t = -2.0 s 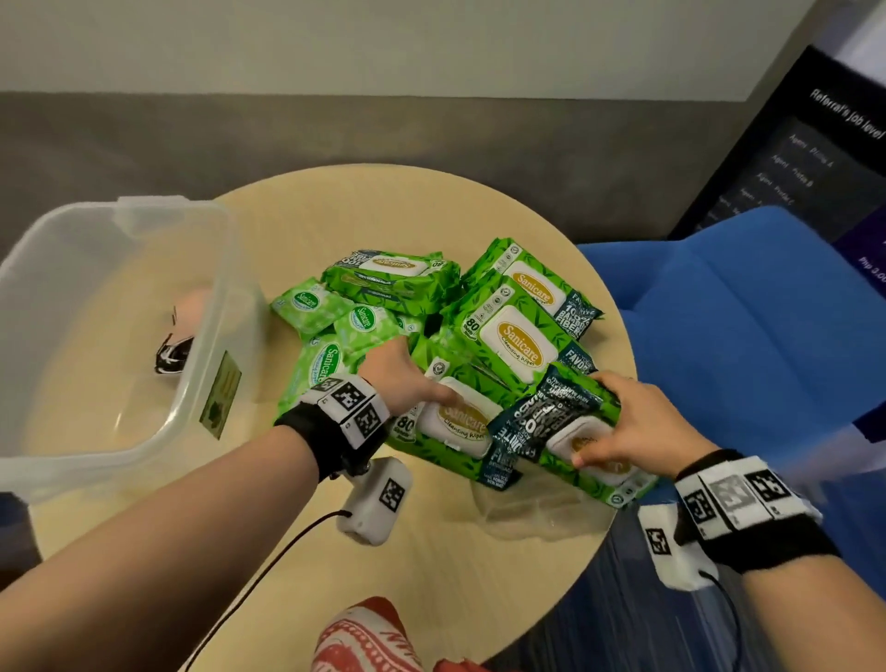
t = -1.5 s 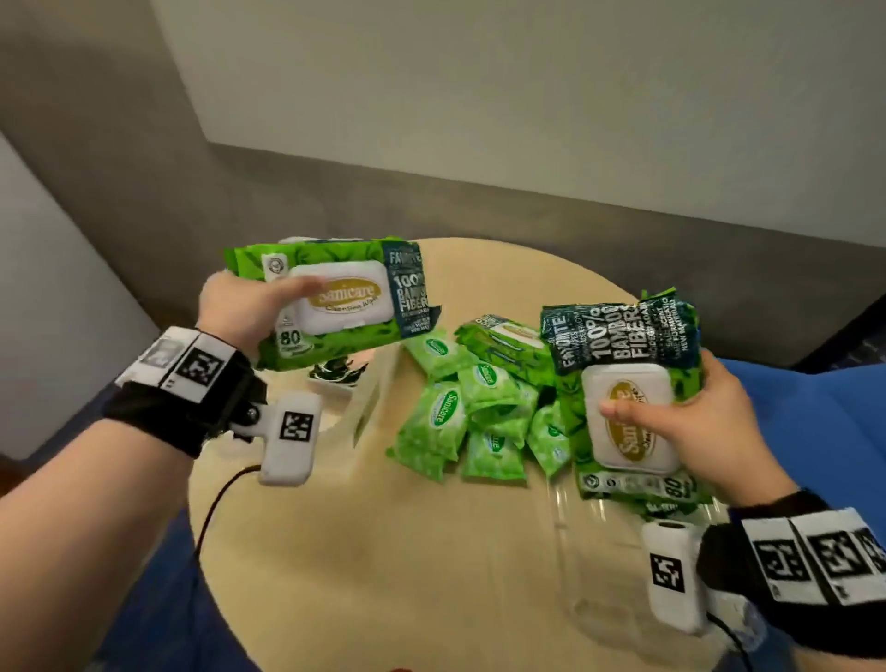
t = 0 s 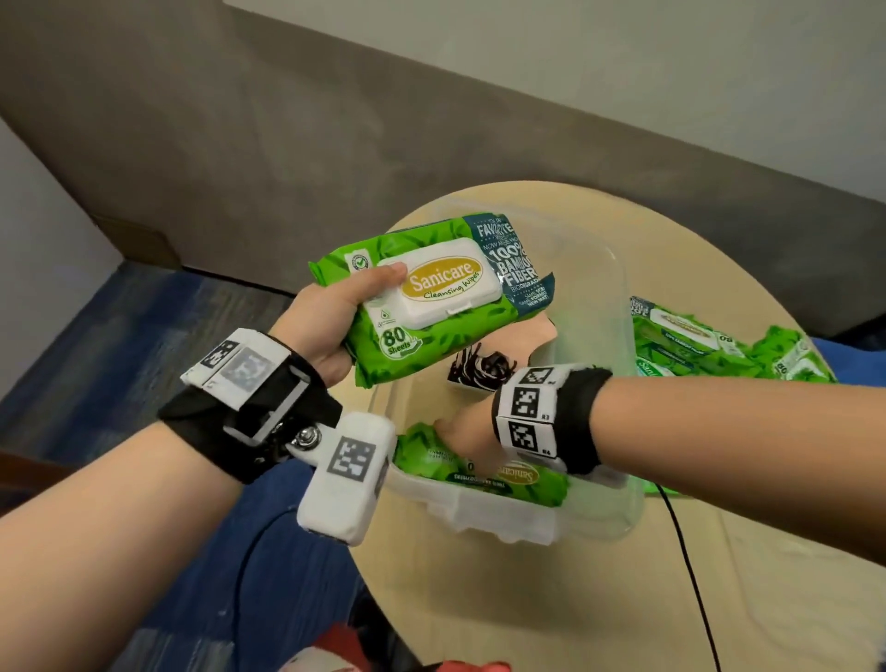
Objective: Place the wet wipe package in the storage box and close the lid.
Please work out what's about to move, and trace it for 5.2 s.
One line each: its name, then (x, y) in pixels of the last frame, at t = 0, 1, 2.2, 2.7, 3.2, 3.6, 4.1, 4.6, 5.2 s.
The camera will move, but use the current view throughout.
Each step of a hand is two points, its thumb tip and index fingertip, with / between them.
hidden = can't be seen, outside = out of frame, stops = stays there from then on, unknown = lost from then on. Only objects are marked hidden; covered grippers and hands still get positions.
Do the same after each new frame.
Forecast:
large green Sanicare wipes pack: (433, 292) (425, 283) (563, 246) (550, 333) (513, 401) (508, 410) (509, 399) (510, 419) (518, 429)
clear tray of face masks: (501, 353) (482, 364) (775, 356) (766, 382) (751, 402) (744, 407) (748, 411) (738, 416) (743, 422)
left hand: (406, 275)/(414, 270) (396, 269)/(411, 256) (556, 205)/(483, 181) (557, 305)/(532, 266) (514, 378)/(482, 351) (485, 411)/(483, 379) (475, 423)/(493, 360) (498, 402)/(512, 390) (498, 483)/(508, 397)
right hand: (475, 448)/(456, 420) (520, 353)/(536, 332) (878, 389)/(856, 408) (849, 416)/(857, 442) (826, 437)/(831, 446) (821, 440)/(824, 448) (822, 448)/(825, 452) (814, 451)/(809, 444) (824, 454)/(825, 453)

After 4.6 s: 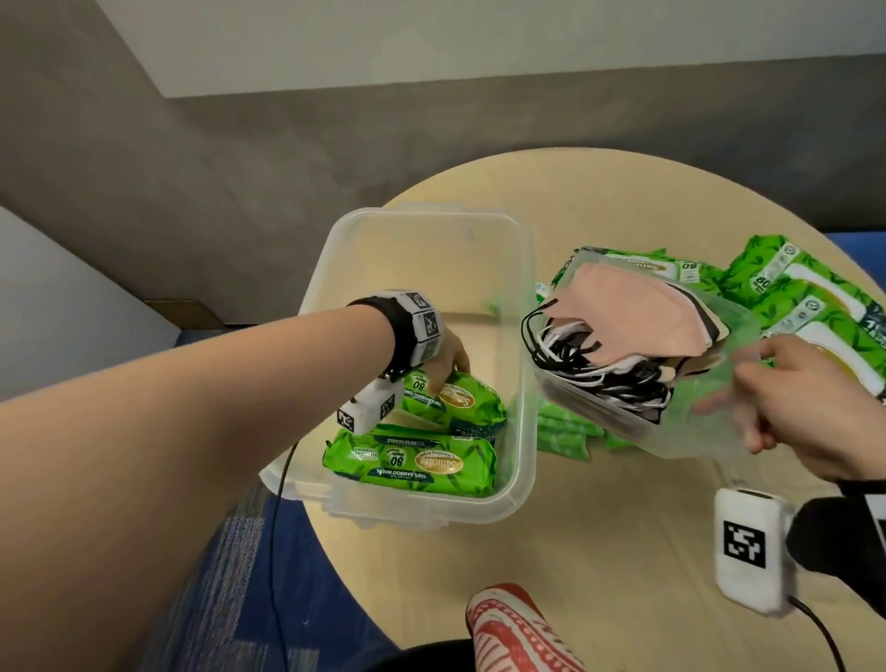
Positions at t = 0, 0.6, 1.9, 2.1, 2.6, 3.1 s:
clear tray of face masks: (640, 349) (641, 354) (383, 420) (385, 424) (403, 429) (397, 415)
left hand: (428, 387)/(454, 372) (429, 463)/(449, 380) (314, 466)/(296, 409) (323, 506)/(277, 391) (324, 520)/(259, 377) (345, 504)/(277, 369)
right hand: (736, 369)/(726, 363) (746, 370)/(736, 369) (456, 430)/(447, 335) (412, 370)/(451, 330) (388, 409)/(413, 397) (377, 394)/(388, 368)

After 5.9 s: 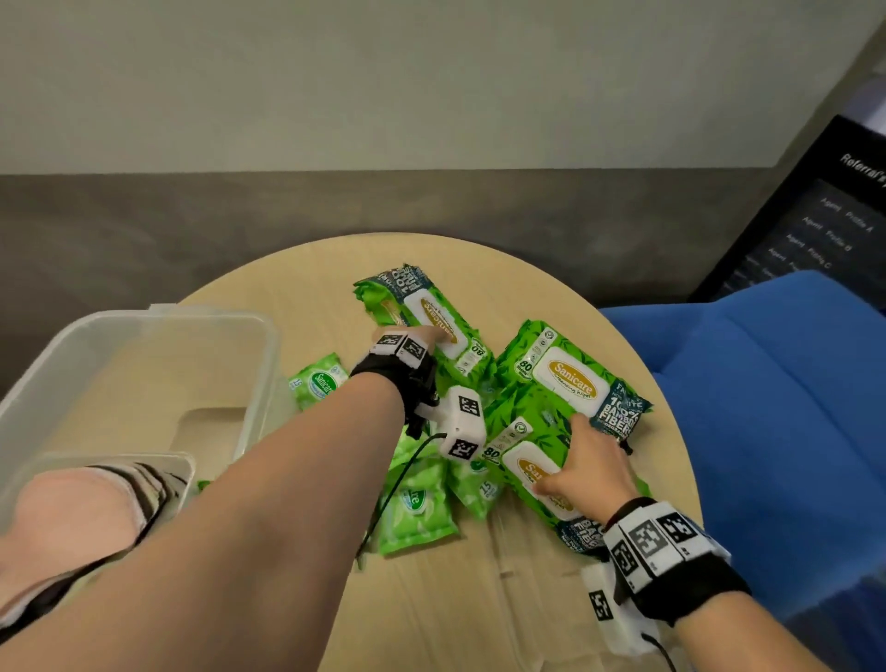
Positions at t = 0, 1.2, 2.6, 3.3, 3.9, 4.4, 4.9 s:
large green Sanicare wipes pack: (544, 471) outside (81, 458) (174, 462) stops
large green Sanicare wipes pack: (426, 321) outside (22, 303) (239, 418) (216, 422) (206, 427) (182, 412)
left hand: (452, 336)/(431, 344) outside (50, 323)/(47, 258) (205, 437)/(235, 398) (201, 440)/(221, 394) (190, 415)/(211, 399) (143, 398)/(160, 388)
right hand: (528, 487)/(562, 437) (52, 390)/(93, 303) (103, 447)/(180, 440) (167, 419)/(208, 422) (243, 400)/(235, 380) (265, 373)/(249, 346) (562, 391)/(589, 336)

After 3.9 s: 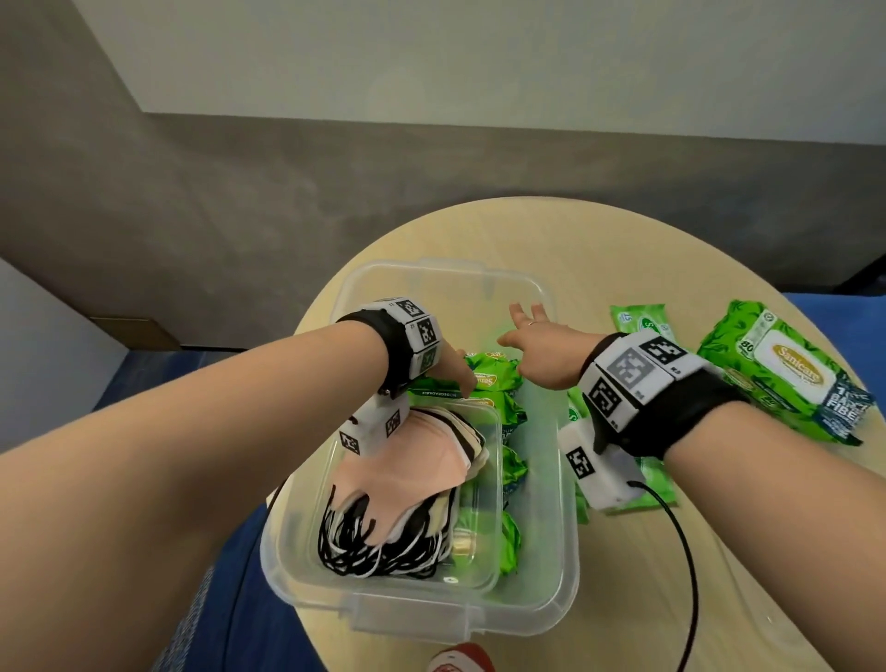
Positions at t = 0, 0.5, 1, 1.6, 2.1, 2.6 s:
large green Sanicare wipes pack: (473, 373) (466, 377) (447, 361) stops
left hand: (460, 388)/(455, 347) (453, 364)/(452, 351) (347, 342)/(353, 334) unknown
right hand: (533, 355)/(498, 335) (563, 331)/(536, 303) (789, 377)/(816, 324) unknown

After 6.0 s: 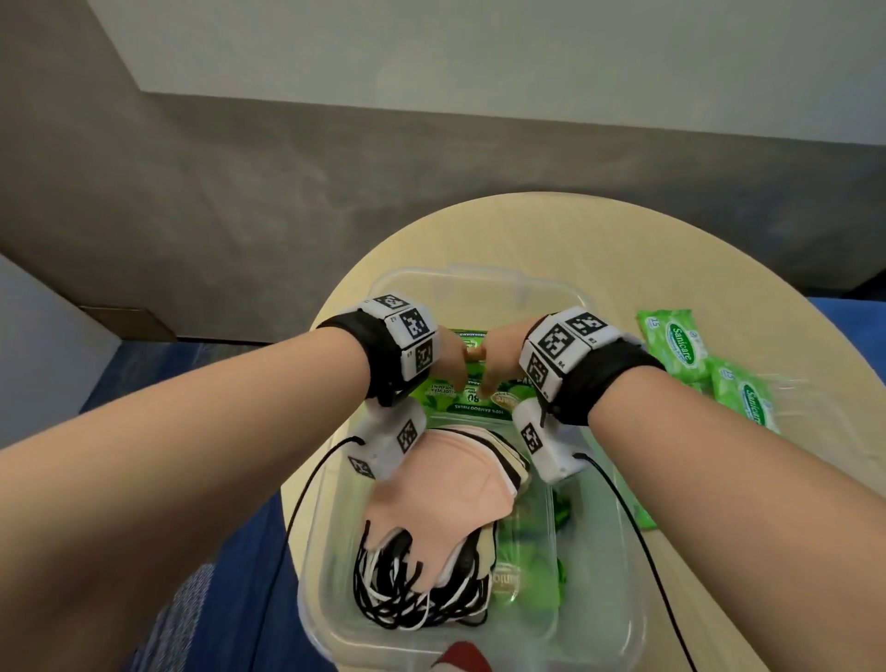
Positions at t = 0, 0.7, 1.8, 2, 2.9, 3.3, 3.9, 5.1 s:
large green Sanicare wipes pack: (471, 355) (488, 346) stops
clear tray of face masks: (450, 527) (452, 521) (439, 363) (437, 366) (431, 360) stops
bunch of small green wipe packets: (647, 410) (647, 410) (647, 410) (647, 410) (647, 410) (672, 411) (630, 400) (693, 479)
left hand: (463, 379)/(460, 356) (349, 481)/(343, 429) (353, 501)/(359, 448) (354, 501)/(361, 447) (666, 431)/(602, 348) (706, 404)/(671, 413) (691, 417)/(615, 408) (731, 536)/(708, 459)
right hand: (476, 398)/(487, 373) (499, 435)/(485, 430) (422, 457)/(422, 351) (410, 456)/(415, 341) (777, 372)/(783, 357) (748, 418)/(761, 406) (731, 414)/(760, 402) (738, 525)/(736, 464)

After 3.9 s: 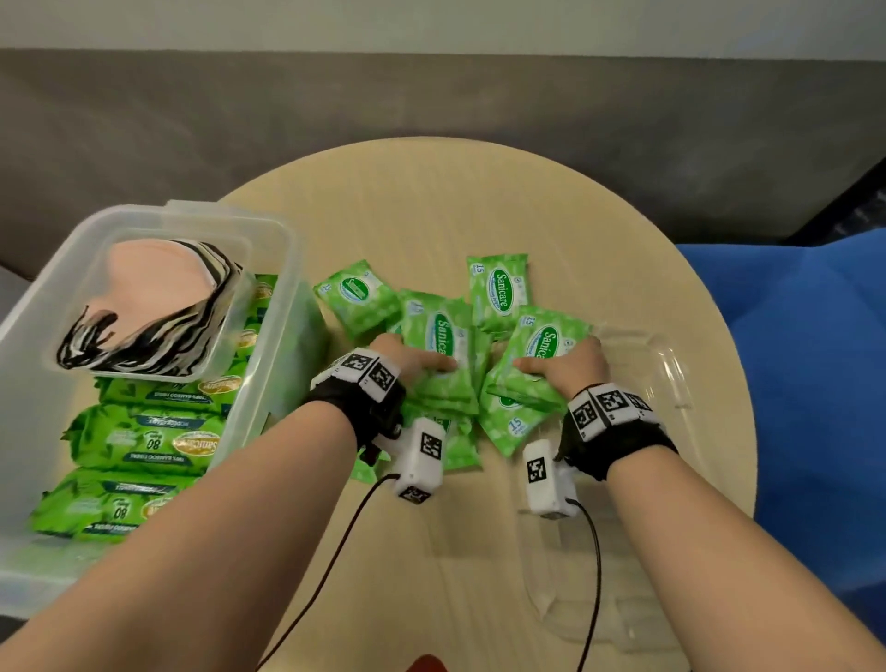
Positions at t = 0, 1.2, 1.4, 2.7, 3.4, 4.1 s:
bunch of small green wipe packets: (440, 349) (470, 431) (458, 475) (453, 447) (410, 533) (403, 525)
left hand: (456, 361)/(403, 354) (455, 478)/(448, 401) (456, 532)/(437, 443) (424, 465)/(389, 403) (406, 596)/(387, 470) (394, 594)/(397, 498)
right hand: (518, 359)/(569, 348) (458, 466)/(477, 406) (442, 534)/(474, 436) (475, 459)/(482, 415) (402, 602)/(444, 474) (392, 607)/(429, 490)

